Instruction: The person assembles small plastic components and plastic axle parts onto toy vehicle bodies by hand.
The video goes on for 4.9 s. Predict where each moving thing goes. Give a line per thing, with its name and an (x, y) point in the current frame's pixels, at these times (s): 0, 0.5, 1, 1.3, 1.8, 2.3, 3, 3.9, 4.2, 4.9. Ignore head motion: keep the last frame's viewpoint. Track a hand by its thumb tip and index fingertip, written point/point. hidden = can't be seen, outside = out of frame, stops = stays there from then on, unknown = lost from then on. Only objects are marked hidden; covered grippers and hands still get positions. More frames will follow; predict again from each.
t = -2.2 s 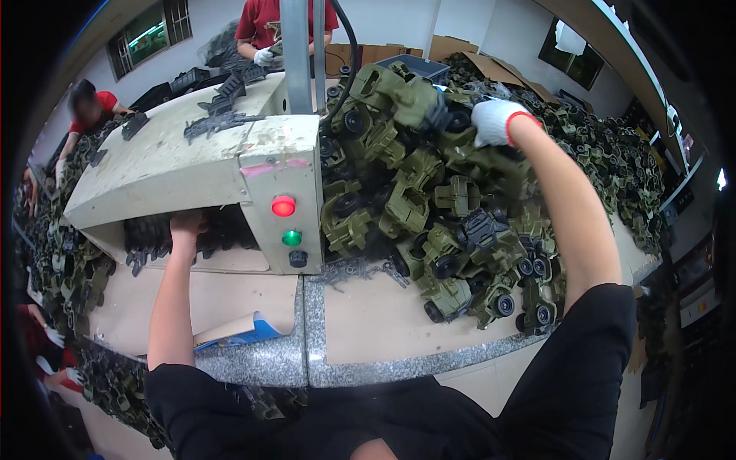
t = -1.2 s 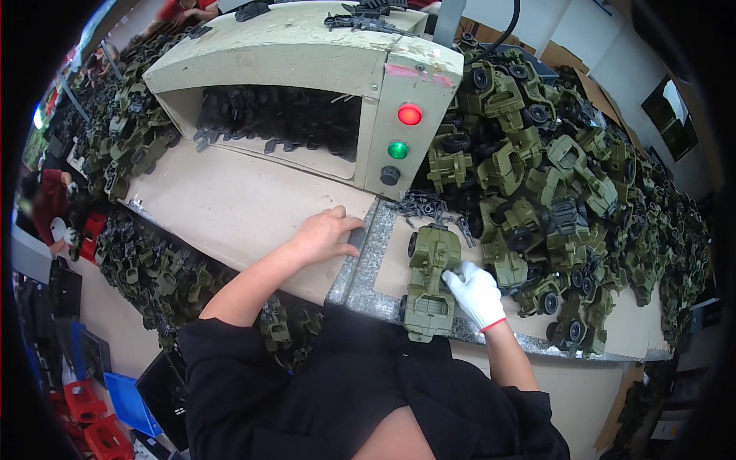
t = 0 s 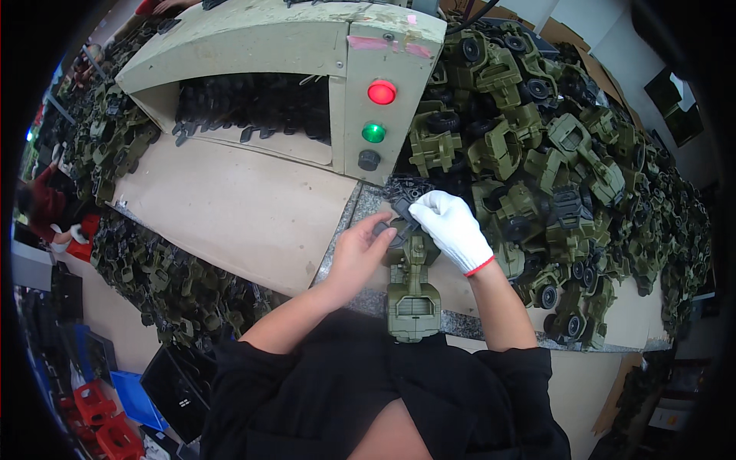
green toy vehicle: (412, 282) (411, 283) (410, 280) (410, 281) (412, 287) (382, 280) (400, 269) (374, 271) (395, 275) (225, 315)
dark grey plastic seat piece: (397, 219) (402, 229) (413, 226) (416, 229) (419, 237) (430, 270) (447, 266) hidden hidden hidden
small grey handlebar part: hidden hidden hidden hidden hidden (435, 201) (437, 221) hidden hidden hidden
left hand: (393, 234)/(391, 220) (399, 241)/(395, 226) (408, 236)/(402, 218) (412, 238)/(401, 222) (427, 280)/(390, 218) (402, 280)/(433, 237) (364, 297)/(379, 251) (374, 300)/(383, 260) (389, 310)/(392, 283) (239, 329)/(227, 333)
right hand: (414, 210)/(417, 214) (428, 229)/(426, 225) (431, 232)/(432, 229) (434, 236)/(433, 236) (432, 241)/(436, 255) (437, 195)/(452, 202) (454, 212)/(455, 226) (394, 246)/(387, 208) (416, 250)/(402, 214) (506, 238)/(506, 211)

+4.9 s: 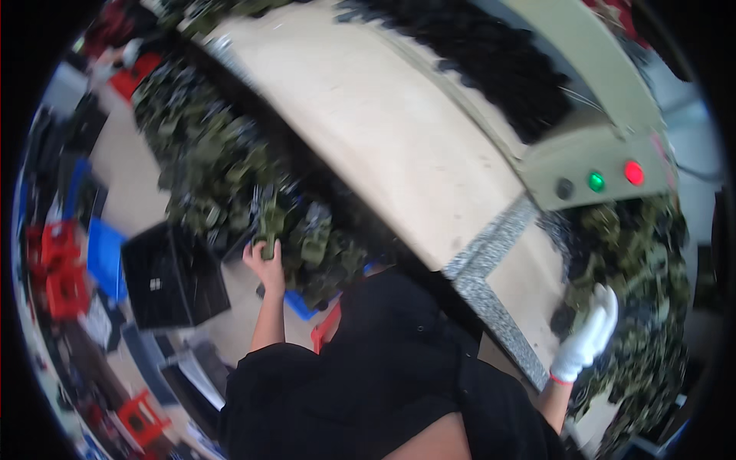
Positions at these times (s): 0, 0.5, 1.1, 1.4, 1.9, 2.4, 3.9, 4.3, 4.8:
green toy vehicle: (630, 322) (630, 322) (630, 322) (630, 322) (531, 310) (512, 304) (505, 300) stops
dark grey plastic seat piece: hidden hidden hidden (436, 115) (477, 214) (535, 247) (534, 258) stops
left hand: (276, 246)/(261, 245) (442, 48)/(449, 40) (432, 21)/(436, 13) (458, 100)/(458, 98) (482, 210)/(477, 182) (514, 251)/(524, 237) (525, 265)/(532, 241) (520, 307)/(520, 236) (522, 299)/(524, 238)
right hand: (601, 311)/(608, 291) (566, 323)/(576, 309) (624, 344)/(654, 327) (612, 332)/(641, 311) (564, 291)/(551, 277) (550, 279)/(559, 262) (545, 276)/(542, 271) (545, 277)/(541, 291) (547, 278)/(536, 291)

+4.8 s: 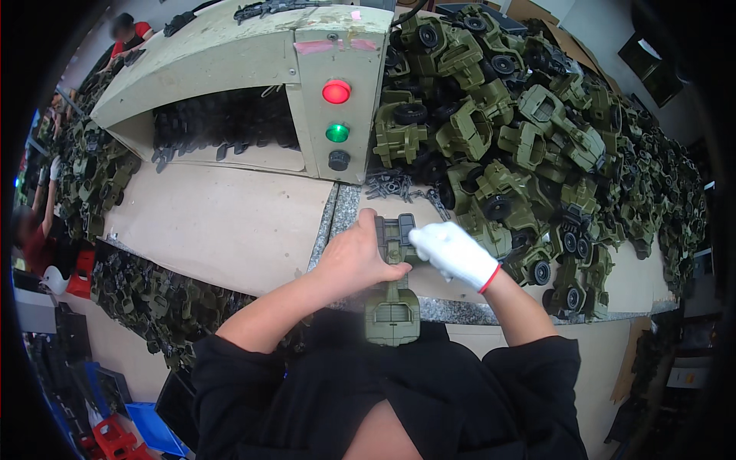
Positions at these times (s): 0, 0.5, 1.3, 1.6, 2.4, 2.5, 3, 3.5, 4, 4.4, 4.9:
green toy vehicle: (393, 282) (366, 267) (385, 263) (386, 263) (366, 272) (373, 269) (360, 272) (281, 340) hidden hidden hidden
dark grey plastic seat piece: (396, 229) (405, 260) (429, 260) (430, 259) hidden hidden hidden hidden hidden hidden hidden
small grey handlebar part: (437, 202) (438, 195) (430, 231) (408, 258) hidden hidden hidden hidden hidden hidden hidden
left hand: (402, 271)/(370, 216) (362, 285)/(390, 235) (353, 294)/(364, 253) (359, 290)/(369, 252) (372, 298)/(369, 256) (376, 298)/(371, 263) (354, 301)/(340, 280) (284, 347)/(271, 349) (273, 297)/(261, 281) (212, 162)/(210, 151) (259, 121)/(257, 110)
right hand: (417, 231)/(424, 248) (443, 211)/(450, 211) (454, 233)/(454, 240) (433, 252)/(437, 265) (368, 275)/(346, 228) (373, 282)/(351, 235) (369, 247)/(365, 187) (468, 228)/(469, 197) (447, 260)/(443, 237) (456, 246)/(454, 226) (572, 210)/(572, 200)

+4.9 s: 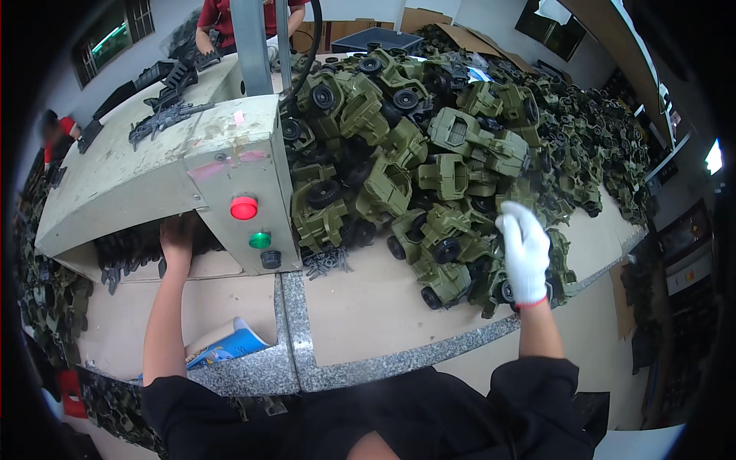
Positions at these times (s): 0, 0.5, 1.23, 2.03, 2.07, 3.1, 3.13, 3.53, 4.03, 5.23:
green toy vehicle: (458, 236) (458, 236) (471, 234) (378, 328) (383, 326) hidden hidden hidden hidden hidden
green toy vehicle: (432, 267) (432, 267) (432, 267) (432, 267) (432, 267) (432, 267) (432, 267) (423, 265) (369, 350) (358, 350)
dark grey plastic seat piece: hidden hidden (297, 305) (276, 307) (279, 305) (295, 322) (295, 323) (294, 319) (279, 310) (321, 303)
left hand: (188, 225)/(183, 214) (150, 224)/(152, 221) (281, 310)/(278, 303) (276, 322)/(271, 313) (275, 322)/(270, 313) (290, 337)/(283, 325) (289, 336)/(282, 324) (286, 333)/(280, 321) (277, 325)/(271, 316) (323, 318)/(315, 299)
right hand: (509, 223)/(506, 212) (477, 243)/(477, 213) (469, 241)/(481, 211) (381, 309)/(381, 283) (387, 304)/(380, 283) (401, 29)/(396, 36) (401, 40)/(396, 48) (414, 259)/(443, 258) (388, 337)/(379, 328) (341, 298)/(337, 286)

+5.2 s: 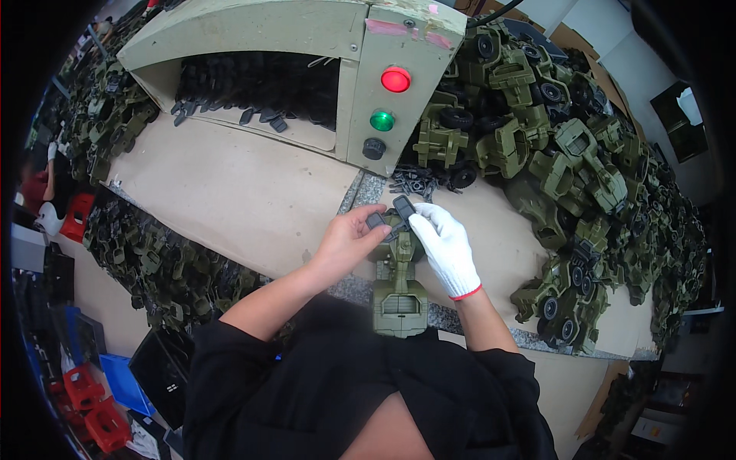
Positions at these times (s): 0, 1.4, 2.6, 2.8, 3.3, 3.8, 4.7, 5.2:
green toy vehicle: (399, 278) (395, 282) (420, 269) (422, 270) (422, 270) (421, 270) (415, 267) (414, 270)
dark grey plastic seat piece: (392, 216) (410, 228) (460, 280) (462, 279) (461, 276) (461, 274) hidden hidden
left hand: (387, 230)/(386, 211) (412, 270)/(384, 204) (385, 294)/(403, 246) (388, 294)/(404, 247) unknown
right hand: (415, 220)/(414, 210) (424, 230)/(432, 248) (485, 259)/(482, 273) (471, 269)/(474, 285) (472, 272)/(474, 286) (446, 238)/(458, 213) (432, 244)/(422, 205) (433, 248)/(429, 212)

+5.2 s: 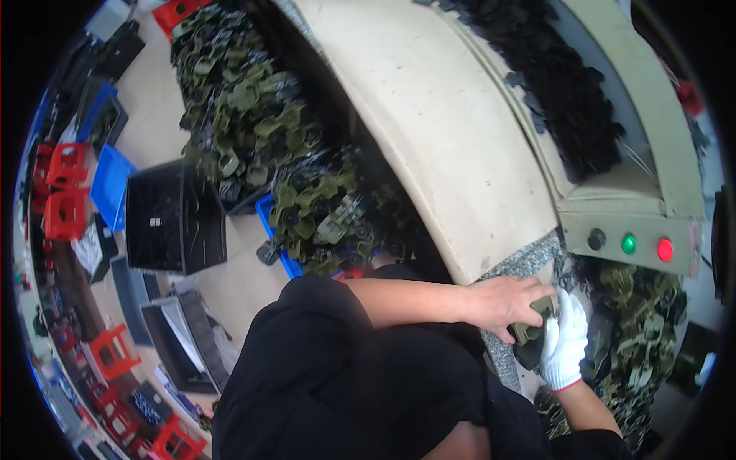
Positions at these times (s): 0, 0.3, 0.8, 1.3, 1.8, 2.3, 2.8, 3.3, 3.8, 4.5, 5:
green toy vehicle: (532, 329) (544, 326) (292, 194) hidden hidden hidden hidden hidden hidden hidden hidden
green toy vehicle: hidden hidden hidden (571, 410) (557, 395) (578, 349) (579, 357) (514, 357) (543, 327) (549, 317) (539, 333)
dark grey plastic seat piece: hidden hidden hidden hidden hidden hidden hidden hidden (555, 148) (543, 238) (529, 309)
left hand: (510, 342)/(535, 326) (508, 335)/(529, 319) (302, 203)/(284, 201) (286, 173)/(278, 161) (444, 83)/(447, 58) (511, 131)/(522, 118) (529, 105)/(533, 98) (550, 114)/(555, 104) (540, 150)/(537, 148) (538, 259)/(540, 241) (526, 325)/(527, 310)
right hand: (551, 322)/(567, 295) (587, 324)/(612, 301) (562, 384)/(578, 374) (552, 390)/(566, 384) (564, 400)/(573, 385) (564, 360)/(588, 353) (562, 368)/(586, 365) (526, 373)/(508, 339) (511, 343)/(514, 330) (531, 336)/(535, 324) (544, 340)/(554, 327)

